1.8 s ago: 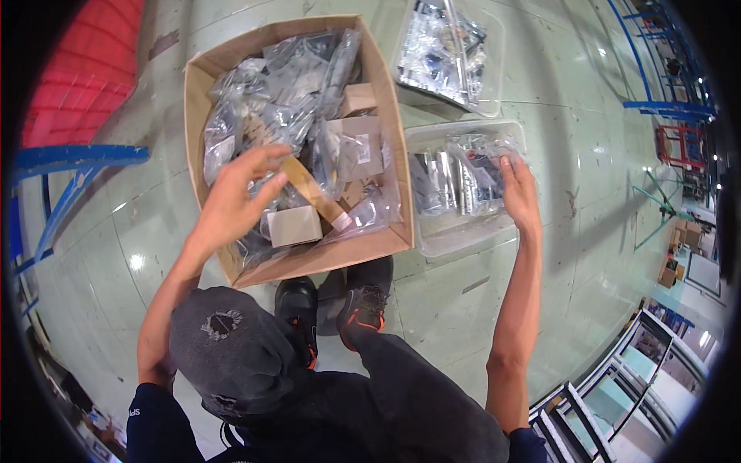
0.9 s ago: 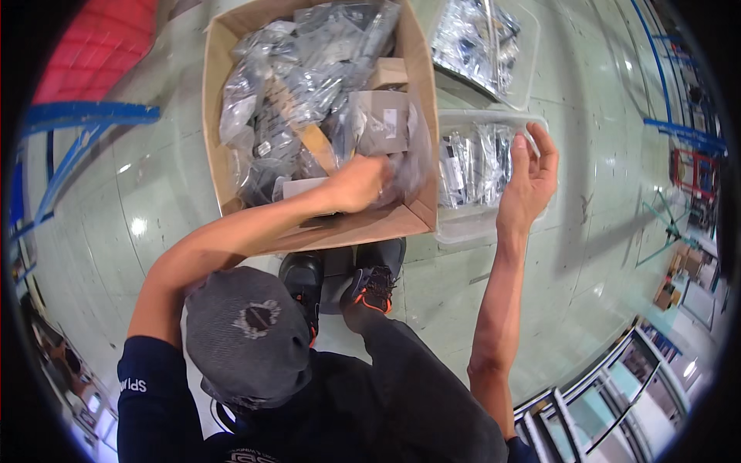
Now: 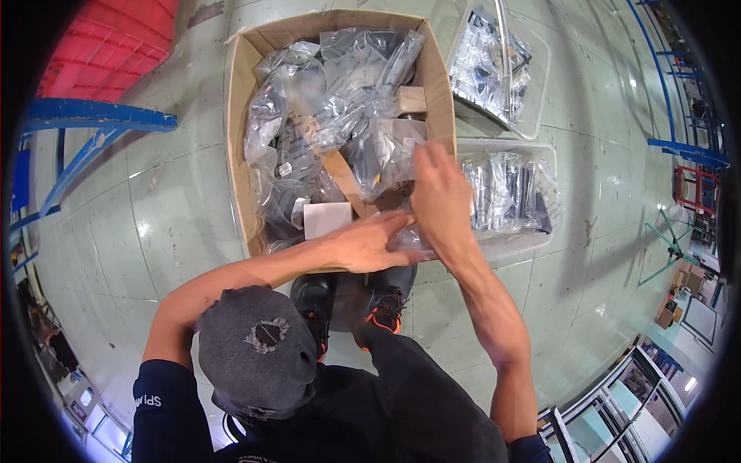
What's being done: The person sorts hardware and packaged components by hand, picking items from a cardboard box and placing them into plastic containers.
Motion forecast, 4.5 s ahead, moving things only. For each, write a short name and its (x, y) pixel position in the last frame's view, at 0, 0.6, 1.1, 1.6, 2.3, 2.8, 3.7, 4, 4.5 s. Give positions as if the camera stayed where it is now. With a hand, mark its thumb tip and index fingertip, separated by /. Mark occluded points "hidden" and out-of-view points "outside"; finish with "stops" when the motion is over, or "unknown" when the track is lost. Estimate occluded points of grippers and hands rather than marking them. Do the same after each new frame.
small clear plastic bag: (408, 235) (384, 217) (384, 217) hidden hidden hidden hidden hidden hidden
parts bag with white and yellow label: hidden (310, 143) (300, 156) (323, 174) (335, 192) stops
bagged brown box with white label: (396, 148) (384, 149) (383, 165) (375, 197) (396, 200) stops
bagged short metal plates: hidden hidden hidden hidden (379, 153) (383, 145) (386, 126) (383, 129) (351, 125)
left hand: (406, 253)/(408, 218) (312, 152)/(316, 136) (284, 153)/(304, 128) (334, 180)/(324, 160) (369, 154)/(369, 141) (375, 155)/(359, 147) (372, 127)/(373, 117) (369, 120)/(377, 111) (359, 154)/(353, 121)
right hand: (416, 183)/(418, 158) (392, 169)/(407, 151) (392, 179)/(377, 132) (370, 157)/(378, 141) (370, 176)/(390, 172) (379, 145)/(383, 149) (388, 126)/(385, 113) (403, 114)/(395, 103) (353, 154)/(376, 122)

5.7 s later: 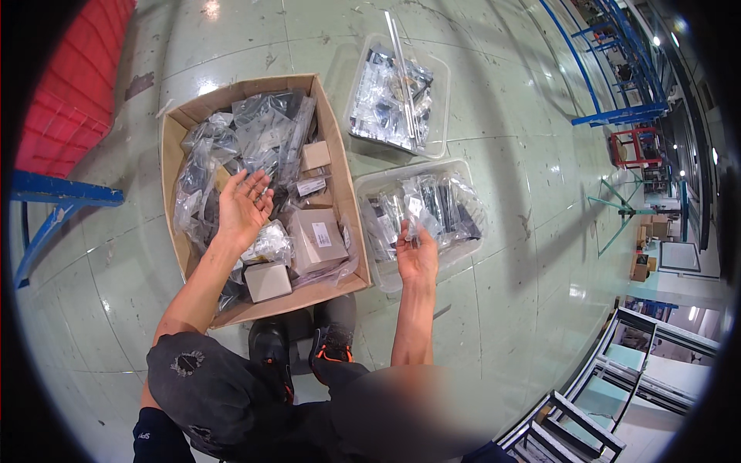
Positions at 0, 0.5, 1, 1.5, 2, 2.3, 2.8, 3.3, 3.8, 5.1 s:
bagged short metal plates: (409, 214) (391, 197) (397, 190) (390, 193) (389, 191) (388, 192) (381, 193) stops
long slim bag of metal rails: (299, 133) (299, 133) (299, 133) (299, 133) (299, 133) (299, 133) (299, 133) (299, 133) (299, 133) (290, 154)
left hand: (243, 171)/(262, 174) (239, 172)/(261, 174) (223, 171)/(254, 165) (214, 173)/(244, 165) (211, 172)/(242, 163) (215, 167)/(243, 160) (290, 253)/(282, 238) (290, 264)/(276, 255) (290, 259)/(279, 248) (290, 258)/(279, 246)
right hand: (418, 223)/(414, 221) (381, 197)/(392, 195) (365, 206)/(383, 184) (372, 211)/(377, 200) (365, 207)/(377, 204) (367, 207)/(380, 210) (290, 186)/(286, 180) (313, 198)/(315, 192) (309, 201)/(309, 186) (292, 163)/(292, 155)

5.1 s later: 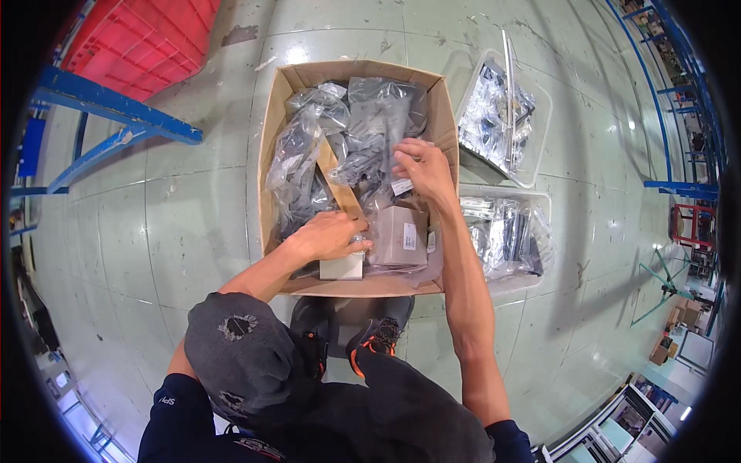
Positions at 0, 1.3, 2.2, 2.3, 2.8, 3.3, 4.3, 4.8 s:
long slim bag of metal rails: (399, 145) (430, 171) stops
bag of flat metal brackets with holes: (359, 166) (375, 124) (364, 128) (356, 118) (368, 133) (368, 142) stops
long clear bag with dark metal part: hidden hidden (378, 173) (370, 170) (384, 199) (406, 192) (365, 254) (419, 259)
left hand: (369, 245)/(359, 230) (343, 132)/(358, 142) (357, 135)/(361, 136) (352, 127)/(358, 127) (364, 139)/(364, 147) (373, 147)/(391, 158) (320, 275)/(333, 259) (308, 232)/(312, 201)
right hand: (397, 154)/(397, 146) (363, 196)/(362, 194) (367, 193)/(369, 189) (368, 192)/(370, 190) (405, 210)/(409, 205) (403, 235)/(401, 205) (412, 229)/(390, 201) (420, 249)/(433, 206)

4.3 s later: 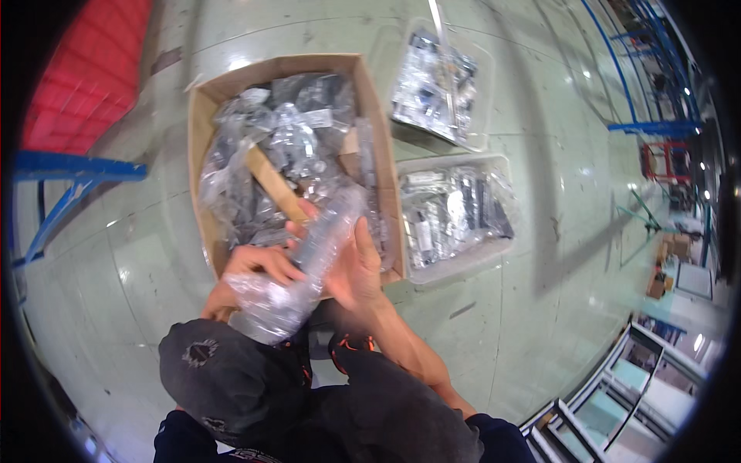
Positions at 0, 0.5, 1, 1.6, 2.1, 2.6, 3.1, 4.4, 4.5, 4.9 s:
parts bag with white and yellow label: (290, 239) (290, 239) (286, 221) (271, 212) (271, 290) (264, 264) stops
bag of flat metal brackets with holes: (296, 141) (296, 141) (296, 141) (296, 141) (296, 141) (296, 141) (296, 141) (266, 126) (220, 155) (238, 195)
long clear bag with dark metal part: (310, 257) (362, 252) (377, 237) (378, 236) (395, 228) (302, 281) (309, 273) stops
crumpled clear bag of gray hardware: (226, 168) (226, 168) (226, 168) (226, 168) (226, 168) (231, 160) (208, 163) hidden hidden hidden
left hand: (275, 285)/(283, 267) (257, 244)/(254, 212) (275, 230)/(275, 222) (245, 226)/(264, 198) (251, 290)/(278, 285) (237, 157)/(228, 134) (177, 134)/(184, 126) (266, 187)/(262, 163) (257, 169)/(264, 146) (253, 168)/(271, 166)
right hand: (354, 221)/(330, 196) (367, 240)/(378, 192) (382, 234)/(392, 187) (382, 236)/(397, 181) (394, 227)/(406, 192) (275, 263)/(286, 234) (249, 203)/(261, 160) (280, 182)/(296, 149) (258, 205)/(270, 157) (360, 159)/(364, 149)

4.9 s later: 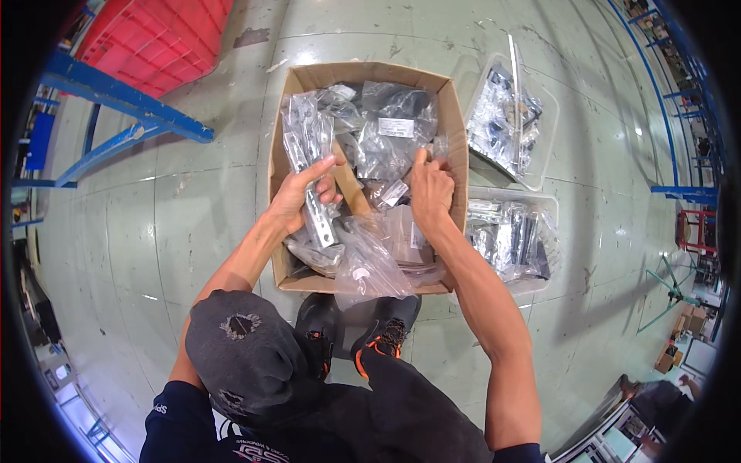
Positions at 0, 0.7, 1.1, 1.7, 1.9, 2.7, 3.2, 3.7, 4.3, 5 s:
long narrow cardboard box: (351, 185) (351, 185) (351, 185) (351, 185) (351, 185) (340, 169) (365, 156) (461, 100) (494, 101) (457, 126)
long slim bag of metal rails: (438, 162) (346, 148) (297, 174) (235, 180) (239, 182) (289, 204) (291, 208) (316, 211) stops
bag of flat metal brackets with holes: (310, 179) (300, 153) (271, 167) (245, 188) (249, 187) (268, 194) (275, 192) (303, 204) stops
bag of black parts with white label: (398, 113) (396, 113) (396, 113) (417, 114) (307, 200) hidden hidden hidden hidden hidden
left hand: (331, 158)/(344, 161) (320, 173)/(337, 176) (285, 198)/(316, 164) (229, 199)/(249, 171) (227, 198)/(243, 179) (296, 213)/(303, 172) (303, 215)/(317, 175) (325, 221)/(341, 192) stops
right hand: (423, 174)/(430, 166) (327, 204)/(341, 177) (367, 137)/(427, 115) (413, 124)/(426, 103) (308, 219)/(306, 192) (337, 187)/(353, 177) (360, 179)/(381, 172) (441, 113)/(469, 116) (478, 106)/(526, 103) (442, 132)/(485, 123)

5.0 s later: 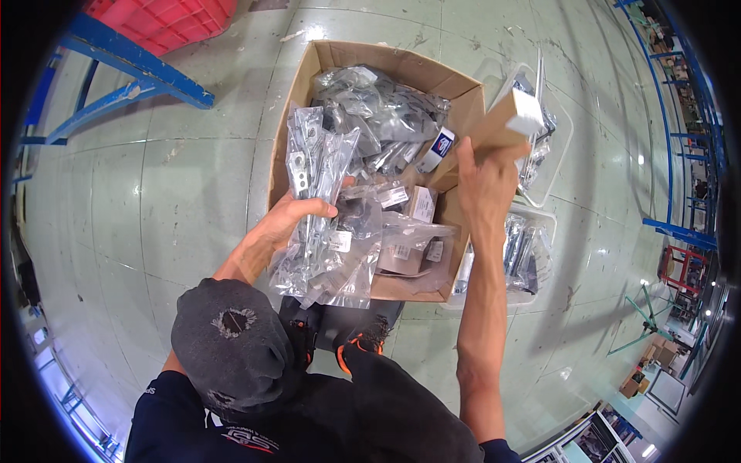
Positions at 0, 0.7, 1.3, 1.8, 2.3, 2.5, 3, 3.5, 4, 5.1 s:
long narrow cardboard box: (486, 137) (474, 119) stops
bag of flat metal brackets with holes: (302, 189) (308, 185) (305, 180) (309, 177) (302, 173) (303, 173) (300, 172) (300, 173) hidden (299, 172)
roll of tape: (438, 149) (427, 147) (424, 217) (446, 223) (457, 223) (440, 222) stops
right hand: (470, 139)/(514, 138) (413, 150)/(436, 138) (401, 233)/(411, 224) (393, 225)/(424, 237) (432, 223)/(432, 208) (417, 219)/(426, 201) (395, 222)/(408, 207) stops

